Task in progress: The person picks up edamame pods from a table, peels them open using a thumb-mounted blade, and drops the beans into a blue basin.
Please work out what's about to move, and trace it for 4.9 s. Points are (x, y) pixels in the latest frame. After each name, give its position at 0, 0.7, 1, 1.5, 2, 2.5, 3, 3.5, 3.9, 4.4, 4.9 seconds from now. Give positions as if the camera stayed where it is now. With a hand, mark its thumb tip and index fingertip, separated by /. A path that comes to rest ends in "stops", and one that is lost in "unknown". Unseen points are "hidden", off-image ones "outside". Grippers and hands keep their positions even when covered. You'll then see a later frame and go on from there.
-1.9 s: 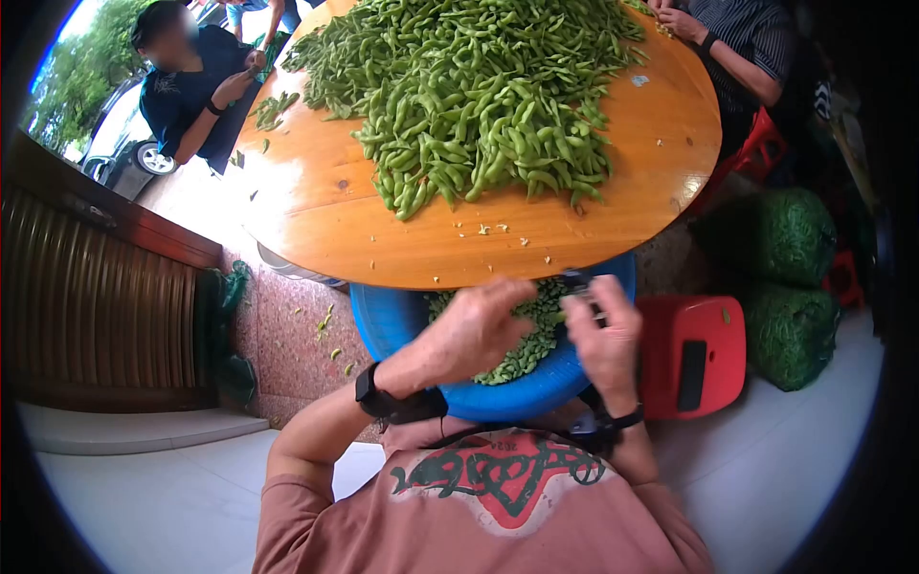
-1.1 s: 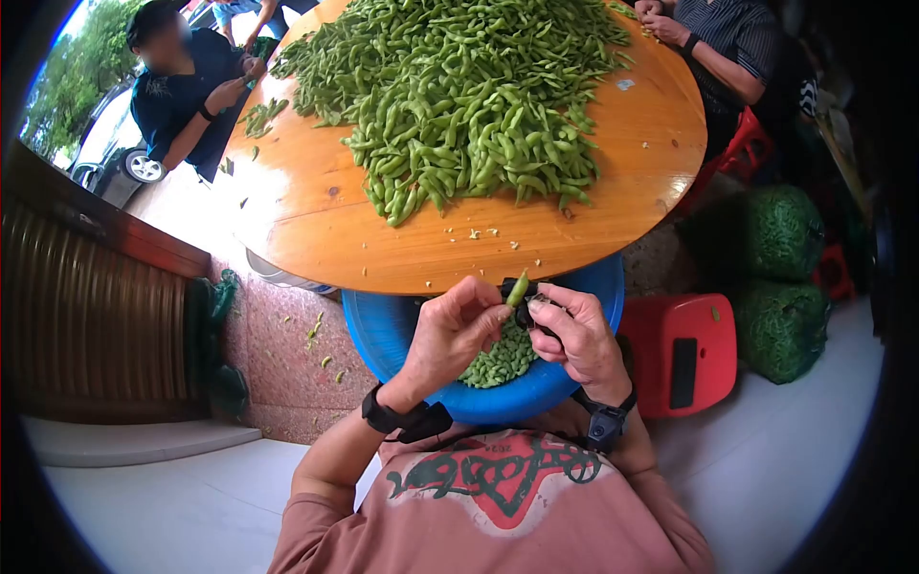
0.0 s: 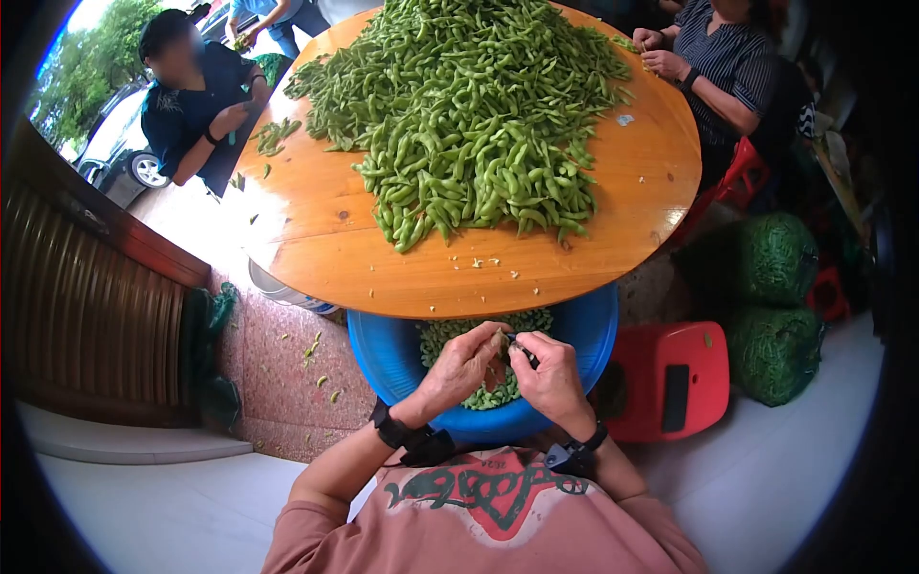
small black shelling blade: (523, 349) (509, 340) (533, 349) (529, 345) (534, 343) (527, 349) (539, 345) (656, 352) (639, 347) (598, 304) (550, 301)
green edamame pod: hidden hidden hidden hidden hidden hidden hidden hidden (538, 262) (546, 261) (538, 301)
left hand: (502, 345)/(513, 340) (498, 345)/(507, 347) (503, 344)/(511, 359) (505, 342)/(513, 350) (508, 348)/(514, 353) (500, 346)/(505, 359) (504, 356)/(514, 371) (512, 205)/(517, 190) (469, 257)/(475, 246) (536, 283)/(534, 274) (530, 313)/(527, 317)
right hand: (514, 349)/(514, 342) (508, 347)/(510, 340) (530, 346)/(534, 354) (520, 343)/(523, 338) (522, 345)/(525, 337) (513, 353)/(520, 341) (520, 352)/(520, 353) (644, 354)/(656, 357) (631, 345)/(637, 349) (595, 309)/(596, 299) (555, 313)/(541, 312)

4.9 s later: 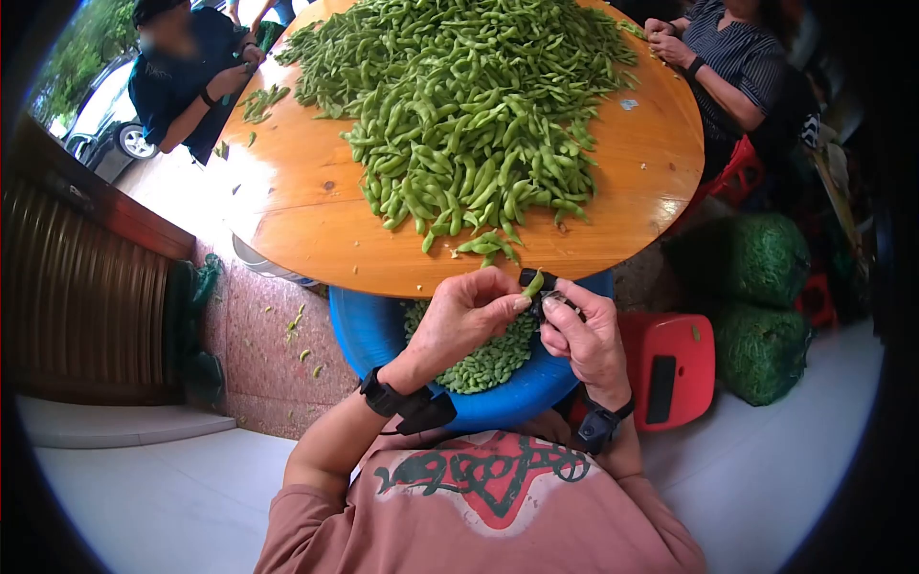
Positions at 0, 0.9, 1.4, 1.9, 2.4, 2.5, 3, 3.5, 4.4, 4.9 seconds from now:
small black shelling blade: (546, 287) (522, 320) (528, 325) (519, 328) (528, 321) (567, 314) (617, 321) (512, 286) (520, 328) (514, 324)
green edamame pod: (533, 286) (503, 321) (504, 325) (497, 321) (502, 327) (543, 323) hidden hidden hidden hidden
green edamame pod: (428, 241) (428, 241) (428, 241) (428, 241) (428, 241) (428, 241) (435, 229) (504, 281) (497, 325) (492, 318)
left hand: (524, 299)/(521, 302) (505, 333)/(491, 338) (496, 316)/(503, 348) (500, 328)/(506, 336) (487, 344)/(503, 340) (494, 352)/(512, 347) (475, 258)/(468, 250) (493, 299)/(489, 296) (496, 328)/(501, 315) (498, 332)/(513, 319)
right hand: (550, 300)/(536, 298) (513, 330)/(508, 328) (515, 337)/(509, 332) (511, 333)/(512, 324) (520, 331)/(517, 328) (557, 322)/(550, 324) (614, 325)/(614, 320) (516, 292)/(499, 290) (508, 336)/(505, 327) (504, 327)/(504, 315)

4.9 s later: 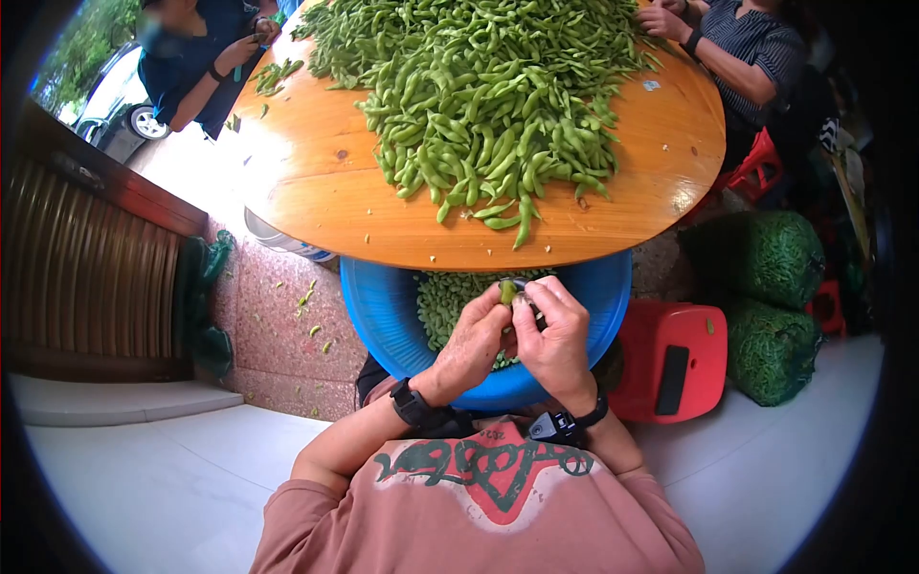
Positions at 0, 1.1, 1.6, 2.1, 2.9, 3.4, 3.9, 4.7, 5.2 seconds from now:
small black shelling blade: (530, 300) (543, 295) (546, 304) (539, 313) (537, 298) (547, 293) (547, 296) (641, 329) (582, 283)
green edamame pod: (523, 232) (525, 300) (528, 310) (531, 329) (515, 302) (531, 302) (526, 307) (617, 338) hidden
left hand: (513, 309)/(529, 295) (513, 318)/(512, 310) (518, 322)/(514, 319) (520, 331)/(521, 335) (511, 302)/(523, 307) (523, 311)/(532, 315) (520, 311)/(528, 321) (515, 343)/(521, 332) (496, 234)/(502, 220)
right hand: (520, 302)/(520, 290) (541, 309)/(529, 306) (541, 318)/(533, 313) (545, 326)/(537, 322) (533, 307)/(532, 299) (545, 303)/(538, 305) (543, 309)/(537, 308) (639, 340)/(635, 341) (579, 294)/(576, 290)

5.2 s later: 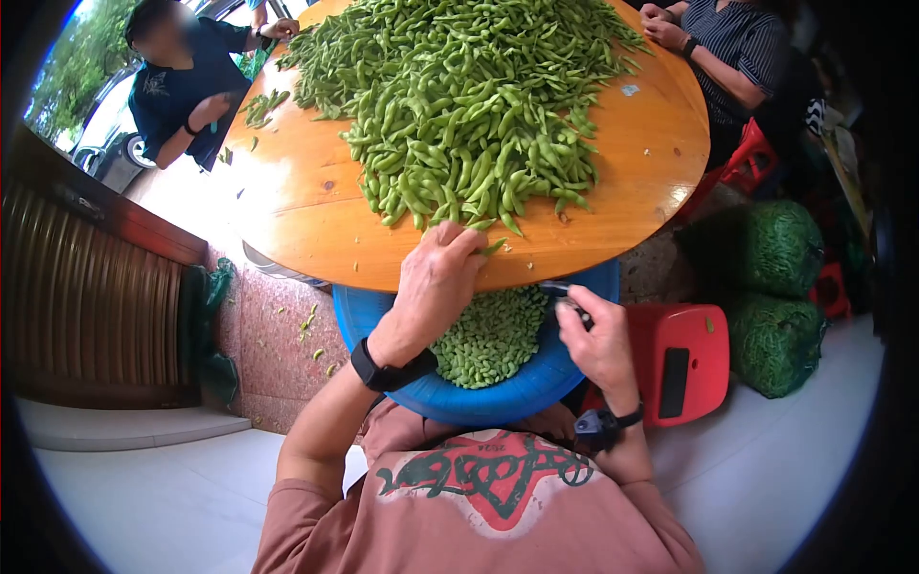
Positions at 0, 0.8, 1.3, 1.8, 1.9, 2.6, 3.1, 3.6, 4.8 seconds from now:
small black shelling blade: (566, 297) (522, 316) (518, 325) (665, 335) (668, 329) (533, 280) (523, 309) (522, 317) (645, 315)
green edamame pod: (492, 247) (515, 317) (496, 322) (638, 341) hidden hidden hidden hidden hidden
green edamame pod: hidden (475, 228) (475, 228) (475, 228) (479, 225) (513, 276) (518, 326) (504, 321) hidden
left hand: (477, 255)/(481, 242) (502, 331)/(505, 307) (490, 328)/(507, 306) (467, 242)/(467, 234) (464, 234)/(463, 226) (501, 292)/(495, 286) (499, 332)/(502, 328) (506, 325)/(512, 348) (500, 260)/(514, 249)
right hand: (563, 308)/(560, 304) (526, 329)/(510, 323) (508, 337)/(505, 326) (668, 338)/(668, 328) (665, 337)/(666, 330) (534, 288)/(520, 276) (535, 323)/(518, 317) (523, 330)/(516, 326) (645, 322)/(645, 313)

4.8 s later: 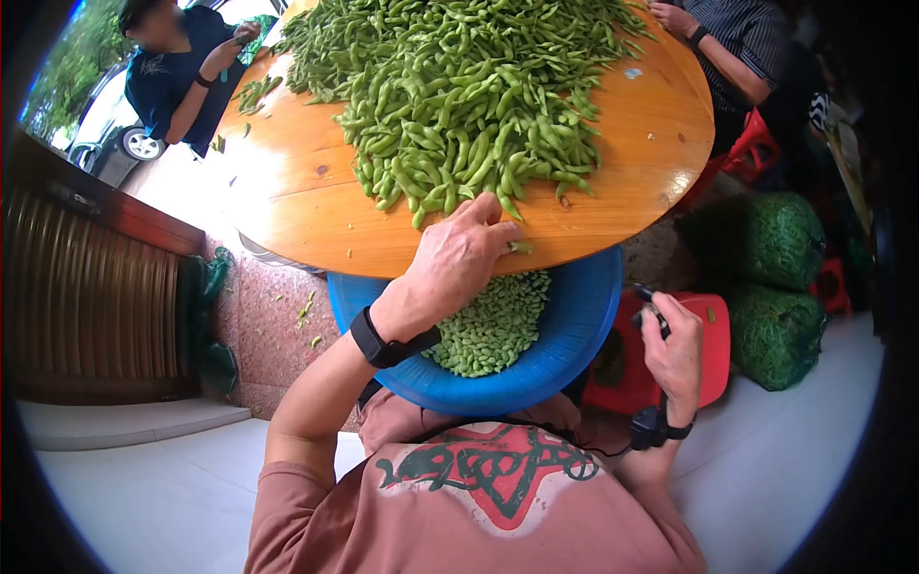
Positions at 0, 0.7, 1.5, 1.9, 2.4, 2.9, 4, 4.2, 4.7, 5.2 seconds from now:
small black shelling blade: (649, 304) (537, 305) (526, 318) (529, 315) (511, 299) (659, 307) (531, 294) (523, 301) (521, 305) (502, 304)
green edamame pod: (518, 247) (518, 310) (517, 331) (507, 314) (491, 299) (642, 300) hidden hidden hidden hidden
green edamame pod: hidden hidden hidden hidden hidden hidden (515, 301) (511, 317) (499, 311) (485, 307)
left hand: (498, 246)/(514, 234) (513, 319)/(506, 314) (505, 337)/(508, 341) (506, 314)/(505, 338) (495, 301)/(496, 310) (503, 266)/(518, 249) (500, 306)/(500, 313) (495, 313)/(499, 321) (493, 301)/(494, 330) (485, 317)/(499, 314)
right hand: (649, 312)/(649, 303) (535, 320)/(529, 314) (535, 331)/(523, 335) (524, 324)/(516, 324) (507, 305)/(505, 296) (656, 314)/(657, 302) (530, 308)/(520, 307) (532, 312)/(521, 316) (510, 316)/(506, 311) (501, 313)/(496, 304)

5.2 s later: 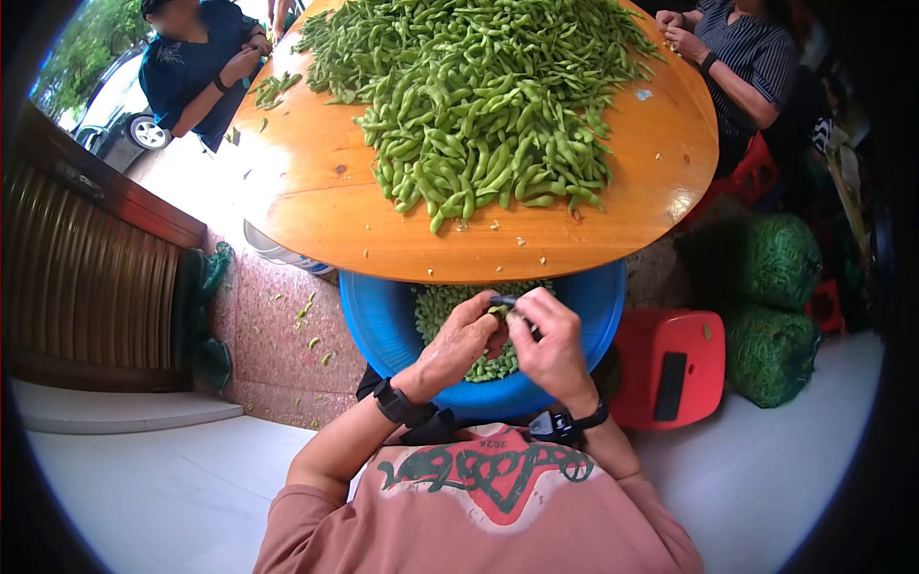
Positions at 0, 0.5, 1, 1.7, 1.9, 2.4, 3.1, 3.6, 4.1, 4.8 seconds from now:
small black shelling blade: (515, 309) (672, 315) (548, 281) (538, 305) (538, 304) (533, 313) (507, 306) (537, 301) (624, 325) (565, 282)
green edamame pod: (438, 220) (435, 219) (511, 289) (526, 297) (527, 301) (520, 311) (497, 300) (517, 304) (606, 329) hidden
green edamame pod: hidden hidden (458, 219) (458, 219) (458, 219) (458, 219) (458, 219) (458, 219) (458, 219) (500, 238)
left hand: (497, 322)/(509, 320) (437, 225)/(432, 213) (491, 292)/(503, 288) (509, 315)/(509, 309) (512, 321)/(505, 314) (519, 321)/(517, 311) (507, 325)/(513, 308) (510, 304)/(519, 311) (503, 341)/(512, 332) (488, 261)/(481, 247)
right hand: (514, 318)/(510, 308) (666, 321)/(668, 312) (547, 301)/(531, 287) (536, 315)/(525, 315) (535, 316)/(524, 316) (528, 326)/(519, 322) (505, 333)/(506, 315) (531, 312)/(530, 306) (626, 335)/(622, 325) (560, 295)/(551, 287)

